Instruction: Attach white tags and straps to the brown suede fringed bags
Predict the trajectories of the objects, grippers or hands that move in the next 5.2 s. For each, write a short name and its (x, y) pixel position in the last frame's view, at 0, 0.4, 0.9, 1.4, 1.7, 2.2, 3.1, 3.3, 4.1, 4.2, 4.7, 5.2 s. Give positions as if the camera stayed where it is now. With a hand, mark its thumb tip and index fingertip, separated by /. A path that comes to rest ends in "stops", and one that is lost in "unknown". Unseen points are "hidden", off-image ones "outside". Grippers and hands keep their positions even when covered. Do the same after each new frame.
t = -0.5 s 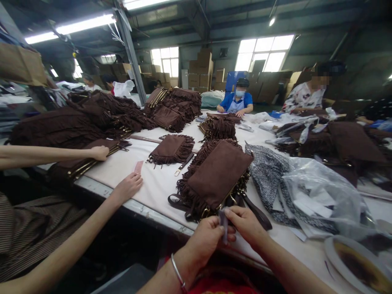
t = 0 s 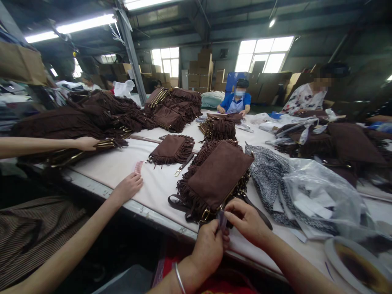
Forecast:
left hand: (224, 231)/(229, 232) (220, 233)/(228, 237) (231, 232)/(235, 239) (232, 232)/(235, 248) (232, 238)/(234, 254) (224, 212)/(226, 221) (222, 212)/(222, 226) (221, 211)/(224, 223) (223, 215)/(227, 232) (223, 216)/(228, 236) (227, 216)/(227, 224) (220, 219)/(226, 227)
right hand: (228, 215)/(226, 218) (227, 214)/(226, 218) (224, 217)/(226, 225) (224, 206)/(222, 217) (222, 207)/(220, 217) (223, 209)/(222, 217) (226, 216)/(224, 221) (227, 214)/(226, 221) (223, 215)/(224, 225) (221, 213)/(223, 226) (224, 215)/(226, 223) (216, 198)/(218, 201)

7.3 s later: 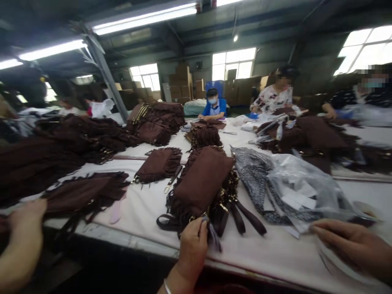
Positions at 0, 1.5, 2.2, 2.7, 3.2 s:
brown wrist strap with gold clasp: (212, 233) (209, 240) (210, 241) (211, 242) (214, 246)
left hand: (203, 224)/(206, 221) (206, 227)/(207, 238) (182, 211)/(184, 205) (210, 230)/(213, 245) (212, 234)/(217, 248)

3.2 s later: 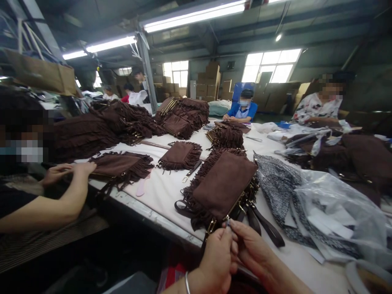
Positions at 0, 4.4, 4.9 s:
brown wrist strap with gold clasp: (232, 235) (256, 213) (256, 213)
right hand: (230, 220)/(226, 228) outside/(365, 277) (299, 223)/(303, 226)

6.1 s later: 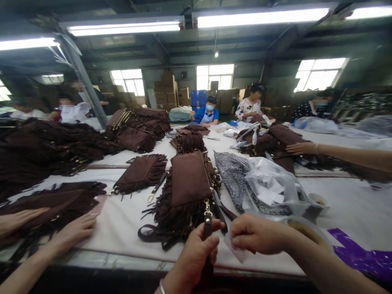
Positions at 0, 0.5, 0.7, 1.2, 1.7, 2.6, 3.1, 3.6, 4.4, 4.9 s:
brown wrist strap with gold clasp: (208, 241) (201, 245) (206, 247) (207, 228) (209, 234) (231, 246) (224, 237) (216, 233) (215, 254) (205, 265)
clear plastic sleeve: (235, 243) (224, 256) (229, 254) (244, 278) (234, 273) (231, 249) (223, 238) (214, 231) (212, 245) (204, 235)
left hand: (219, 237)/(218, 228) (214, 237)/(212, 240) (215, 252)/(218, 260) (212, 232)/(213, 233) (221, 247)/(221, 244) (215, 222)/(216, 219) (210, 219)/(216, 221) (201, 206)/(204, 211) (205, 215)/(204, 222) (205, 228)/(210, 239)
right hand: (235, 240)/(243, 250) (213, 228)/(214, 240) (218, 231)/(224, 240) (223, 253)/(230, 266) (223, 256)/(219, 256) (218, 218)/(213, 221) (213, 214)/(213, 219) (207, 204)/(202, 205) (203, 208)/(210, 218) (203, 206)/(208, 215)

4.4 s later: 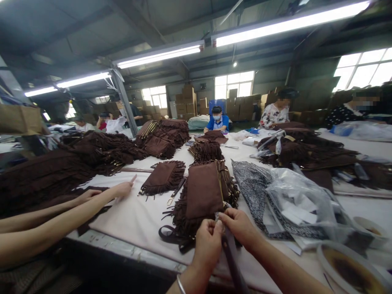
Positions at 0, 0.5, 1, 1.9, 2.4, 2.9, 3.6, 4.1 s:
brown wrist strap with gold clasp: (230, 261) (220, 269) (221, 240) (213, 250) (214, 252) (219, 231) (214, 242) (214, 238)
clear plastic sleeve: (228, 252) (220, 239) (220, 224) (216, 237) (218, 232) (219, 225) (217, 230) (216, 230)
left hand: (221, 220)/(220, 228) (221, 232)/(226, 245) (219, 219)/(224, 232) (215, 289)/(219, 293) (218, 230)/(227, 242) (226, 233)/(223, 246) (215, 232)/(217, 245) unknown
right hand: (219, 213)/(226, 224) (219, 211)/(224, 221) (218, 218)/(222, 233) (222, 208)/(225, 217) (217, 216)/(223, 230) (214, 219)/(218, 222) (226, 235)/(217, 231) (219, 240)/(215, 244)

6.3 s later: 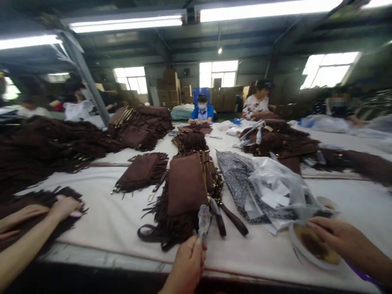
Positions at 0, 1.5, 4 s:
brown wrist strap with gold clasp: (202, 235) (199, 244) hidden
clear plastic sleeve: (203, 223) (200, 231) hidden
left hand: (203, 236)/(206, 252) (196, 246)/(200, 262) unknown
right hand: (305, 223)/(305, 228) (199, 247)/(205, 258) unknown

